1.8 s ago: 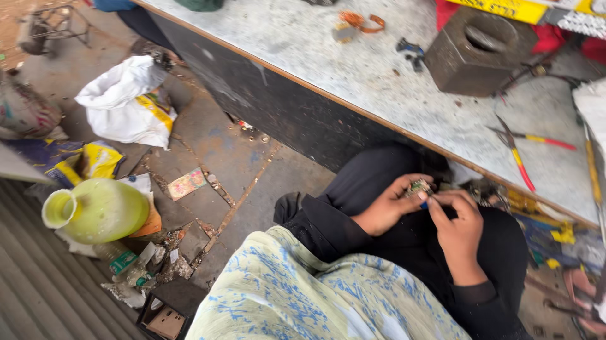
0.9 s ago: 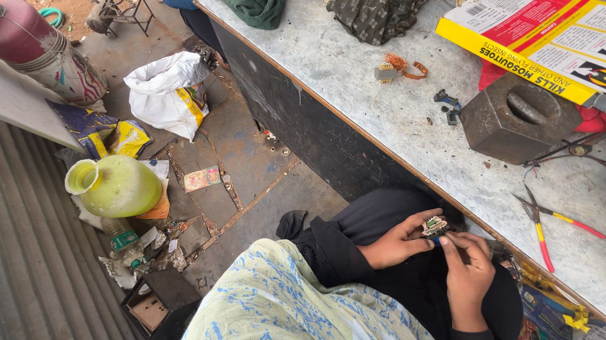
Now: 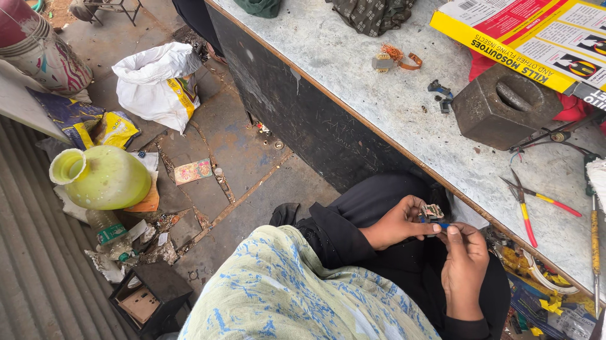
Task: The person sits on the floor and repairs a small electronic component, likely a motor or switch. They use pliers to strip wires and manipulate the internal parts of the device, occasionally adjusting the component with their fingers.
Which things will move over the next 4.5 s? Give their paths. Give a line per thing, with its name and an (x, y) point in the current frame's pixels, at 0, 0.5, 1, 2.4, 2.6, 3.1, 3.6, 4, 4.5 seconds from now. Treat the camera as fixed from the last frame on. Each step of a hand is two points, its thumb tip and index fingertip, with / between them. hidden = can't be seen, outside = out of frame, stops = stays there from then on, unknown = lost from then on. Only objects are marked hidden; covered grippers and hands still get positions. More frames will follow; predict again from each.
small electronic component with teal coil: (432, 214) (440, 217) (437, 215) (431, 215) (435, 218) (437, 225) stops
strip of blue tape: (442, 226) (437, 223) (434, 220) (440, 224) (448, 228) (442, 235) (433, 234) (437, 233) (442, 238)
left hand: (435, 227)/(427, 208) (431, 231)/(443, 212) (432, 226)/(443, 211) (425, 228)/(438, 217) (428, 232)/(440, 219) (429, 239)/(444, 223) (429, 241)/(443, 224) (430, 240)/(439, 219) (427, 232)/(439, 217)
right hand: (452, 227)/(452, 224) (453, 228)/(451, 227) (447, 230)/(447, 230) (459, 233)/(459, 229) (437, 233)/(457, 221) (439, 236)/(454, 216) (450, 223)/(444, 221) (442, 235)/(451, 220) (442, 240)/(446, 233)

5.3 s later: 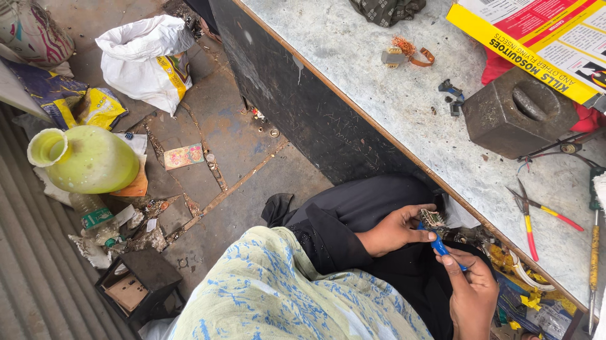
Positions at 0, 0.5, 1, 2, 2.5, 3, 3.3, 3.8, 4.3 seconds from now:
strip of blue tape: (441, 248) (447, 250) (448, 259) (464, 247) (493, 265) hidden hidden hidden hidden
left hand: (432, 236)/(436, 208) (428, 247)/(432, 233) (432, 245)/(437, 224) (427, 224)/(445, 217) (420, 215)/(438, 209) (427, 218)/(446, 208) (428, 226)/(448, 210) (428, 235)/(443, 211) (428, 236)/(444, 211)
right hand: (447, 258)/(448, 257) (468, 262)/(462, 249) (452, 262)/(451, 260) (485, 254)/(482, 251) (506, 257)/(513, 252) (439, 250)/(450, 240) (431, 244)/(448, 239) (432, 243)/(442, 241) (440, 243)/(443, 239)

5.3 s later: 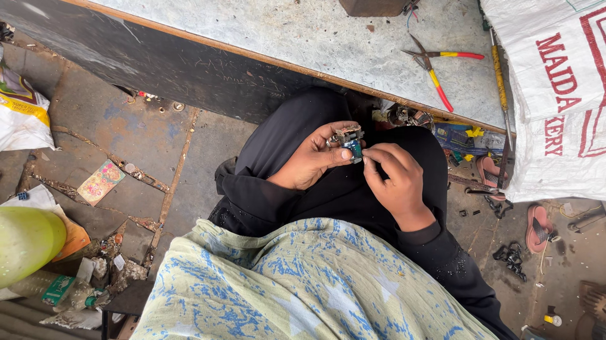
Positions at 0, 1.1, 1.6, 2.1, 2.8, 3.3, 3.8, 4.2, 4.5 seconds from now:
small electronic component with teal coil: (348, 142) (340, 146) (324, 142) (319, 138) (326, 152) (333, 139) (330, 128) (343, 133) (348, 138)
pliers with red and yellow handles: (436, 64) (436, 64) (424, 87) (374, 149) (354, 187) (366, 182) (375, 163) (388, 165) (393, 163)
left hand: (347, 151)/(355, 125) (341, 137)/(353, 133) (318, 116)/(337, 133) (313, 113)/(333, 126) (311, 123)/(333, 124) (307, 118)/(333, 109) (327, 134)/(312, 107) (349, 153)/(317, 123) (354, 158)/(325, 119)
right hand: (366, 157)/(367, 152) (401, 117)/(424, 84) (411, 124)/(444, 75) (369, 167)/(380, 134) (339, 188)/(356, 153) (349, 184)/(374, 149) (355, 168)/(384, 132) (371, 169)/(393, 135) (377, 170)/(392, 138)

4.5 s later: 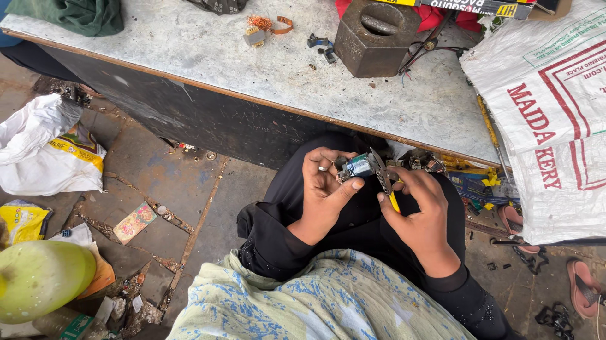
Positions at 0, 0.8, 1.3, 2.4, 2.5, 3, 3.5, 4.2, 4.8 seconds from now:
small electronic component with teal coil: (354, 167) (335, 176) (340, 171) (341, 163) (342, 163) (345, 166) (346, 162) (350, 151) (359, 166)
pliers with red and yellow handles: (386, 182) (366, 198) (370, 199) (374, 189) (375, 188) (381, 185) (382, 184) (430, 107) (409, 102)
left hand: (360, 184)/(336, 152) (333, 174)/(330, 164) (325, 155)/(334, 152) (341, 174)/(334, 153) (344, 176)/(335, 154) (352, 181)/(341, 160) (353, 175)/(343, 155) (339, 158)/(345, 136) (352, 164)/(361, 145)
right hand: (382, 196)/(392, 168) (366, 209)/(372, 181) (362, 217)/(363, 188) (377, 199)/(385, 176) (378, 198)/(385, 173) (384, 196)/(393, 175) (381, 198)/(390, 173) (421, 121)/(440, 103) (370, 185)/(374, 159)

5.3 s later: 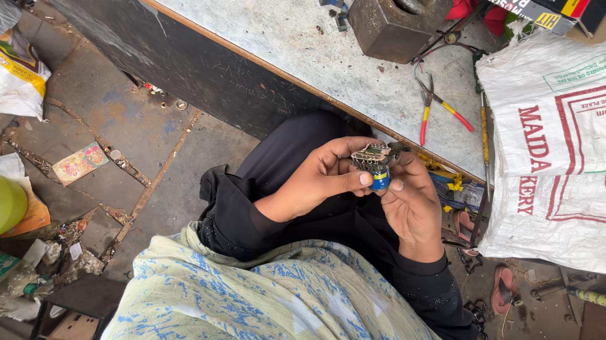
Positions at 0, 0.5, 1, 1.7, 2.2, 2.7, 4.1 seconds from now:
left hand: (367, 178)/(380, 143) (368, 171)/(369, 145) (372, 182)/(370, 146) (372, 188)/(374, 144) (372, 188)/(372, 154) (371, 190)/(368, 157) (374, 197)/(378, 162)
right hand: (396, 181)/(393, 159) (378, 187)/(388, 173) (397, 183)/(405, 171) (390, 183)/(395, 172) (393, 179)/(396, 174) (390, 184)/(396, 177) (385, 191)/(392, 190)

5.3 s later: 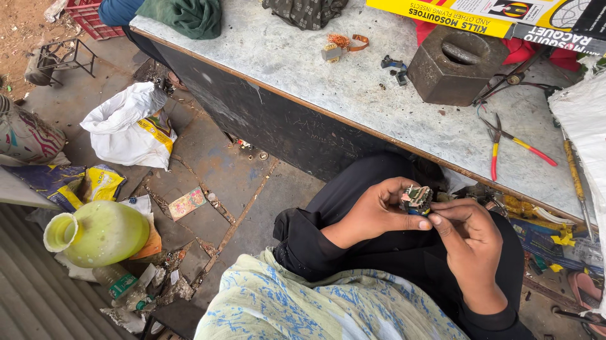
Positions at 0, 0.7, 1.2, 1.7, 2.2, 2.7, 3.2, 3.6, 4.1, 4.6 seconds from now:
small electronic component with teal coil: (418, 201) (414, 198) (420, 197) (422, 196) (423, 197) (393, 181) (382, 167) (381, 155) (372, 172) (374, 173)
pliers with red and yellow handles: (501, 141) (501, 141) (501, 141) (501, 141) (501, 141) (501, 141) (493, 171) (415, 220) (402, 220) (404, 219)
left hand: (421, 224)/(424, 196) (415, 219)/(422, 186) (422, 221)/(427, 180) (422, 217)/(427, 182) (422, 210)/(429, 173) (387, 177)/(399, 162) (368, 150)/(388, 148) (357, 135)/(381, 112) (358, 141)/(375, 154) (364, 143)/(375, 154)
right hand: (434, 218)/(438, 215) (434, 219)/(439, 201) (433, 215)/(435, 205) (435, 213)/(439, 207) (437, 212)/(445, 201) (470, 166)/(525, 134) (476, 199)/(507, 173) (414, 257)/(426, 212) (403, 254)/(415, 208) (408, 253)/(417, 209)

